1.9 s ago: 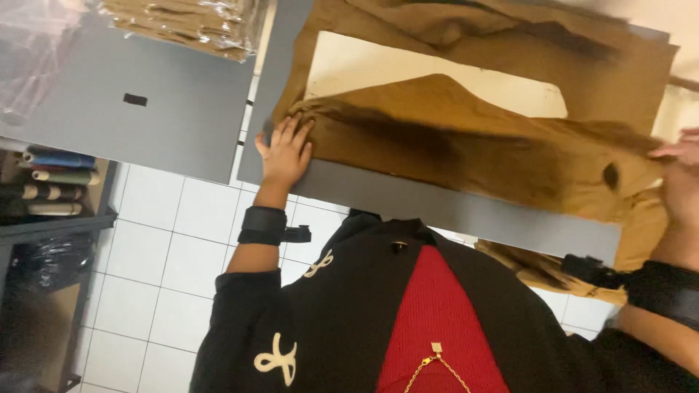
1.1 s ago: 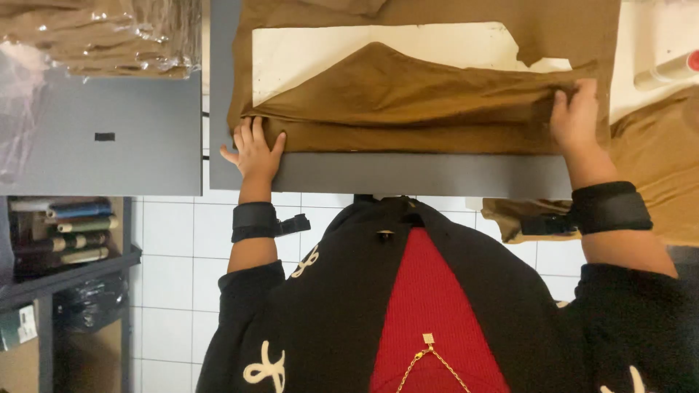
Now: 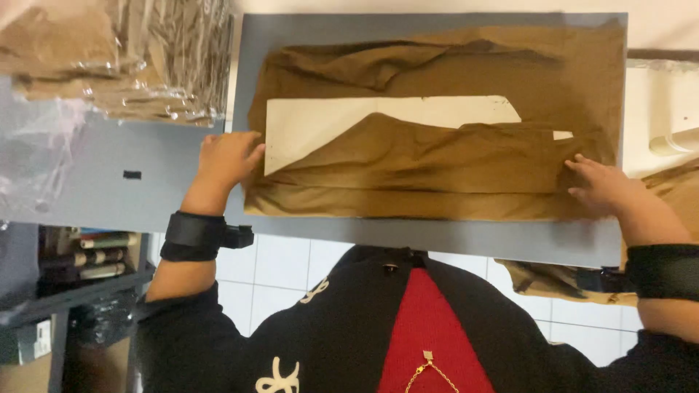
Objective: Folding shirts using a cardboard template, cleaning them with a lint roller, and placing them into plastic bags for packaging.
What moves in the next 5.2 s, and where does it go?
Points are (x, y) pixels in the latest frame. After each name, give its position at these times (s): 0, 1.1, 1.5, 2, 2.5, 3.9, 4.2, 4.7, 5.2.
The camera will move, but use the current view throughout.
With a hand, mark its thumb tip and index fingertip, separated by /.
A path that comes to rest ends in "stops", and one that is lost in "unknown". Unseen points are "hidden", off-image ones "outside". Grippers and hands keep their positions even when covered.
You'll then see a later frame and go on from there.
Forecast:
brown long-sleeved shirt: (431, 136) (431, 85) (388, 120) (361, 120) (377, 119) (334, 148) (318, 136) (361, 138) (379, 135)
white cardboard folding template: (410, 111) (410, 111) (410, 111) (410, 111) (410, 111) (410, 111) (410, 111) (347, 116) (228, 125)
left hand: (264, 148)/(257, 140) outside (242, 170)/(249, 150) (230, 192)/(233, 182) (263, 195)/(265, 188) (269, 173)/(270, 172) (261, 176)/(266, 156) (248, 127)/(247, 130) (244, 138)/(221, 121)
right hand: (570, 192)/(568, 162) (626, 37)/(619, 30) (524, 153)/(526, 146) (500, 145)/(505, 143) (370, 150)/(380, 136) (392, 352)/(388, 322) (386, 292)/(388, 278) (532, 117)/(525, 126) (463, 152)/(470, 125)

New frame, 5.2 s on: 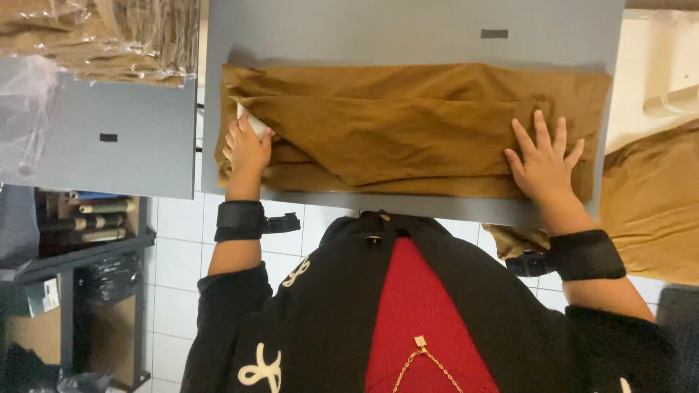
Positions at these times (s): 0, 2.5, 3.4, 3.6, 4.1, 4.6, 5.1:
brown long-sleeved shirt: (415, 131) (423, 140) (384, 162) (389, 160) (412, 171) (364, 158) (369, 150)
white cardboard folding template: (253, 122) (54, 267) stops
left hand: (269, 132)/(245, 114) (243, 181)/(232, 155) (365, 179)/(355, 146) (381, 175)/(384, 147) (386, 187)/(388, 154) (334, 194)/(334, 167) (337, 191)/(335, 165)
right hand: (510, 153)/(519, 122) (605, 177)/(629, 177) (551, 190)/(565, 190) (556, 189)/(580, 163) (588, 170)/(607, 132) (417, 203)/(413, 174) (448, 183)/(450, 154)

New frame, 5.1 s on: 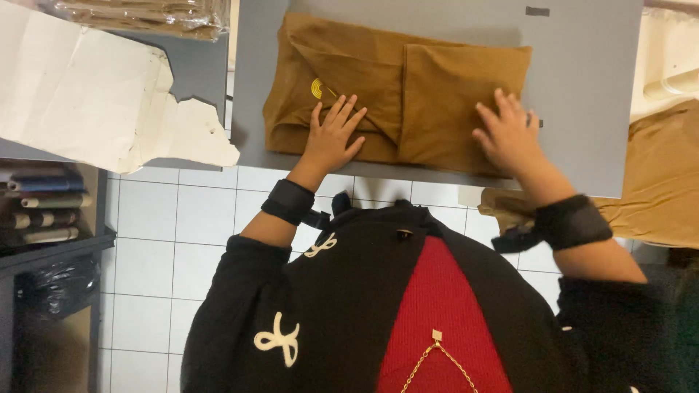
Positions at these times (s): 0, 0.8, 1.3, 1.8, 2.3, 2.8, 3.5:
brown long-sleeved shirt: (399, 96) (396, 95) (448, 83) (438, 71) (434, 90) (392, 120) (379, 86)
left hand: (362, 141)/(363, 110) (354, 133)/(357, 102) (354, 130)/(354, 103) (353, 148)/(357, 129) (358, 159)/(363, 139) (285, 114)/(287, 95) (314, 128)/(307, 114)
right hand: (476, 135)/(479, 105) (501, 91)/(513, 104) (562, 55)/(560, 48) (401, 83)/(403, 46) (390, 184)/(389, 151) (453, 112)/(450, 113) (416, 138)/(430, 135)

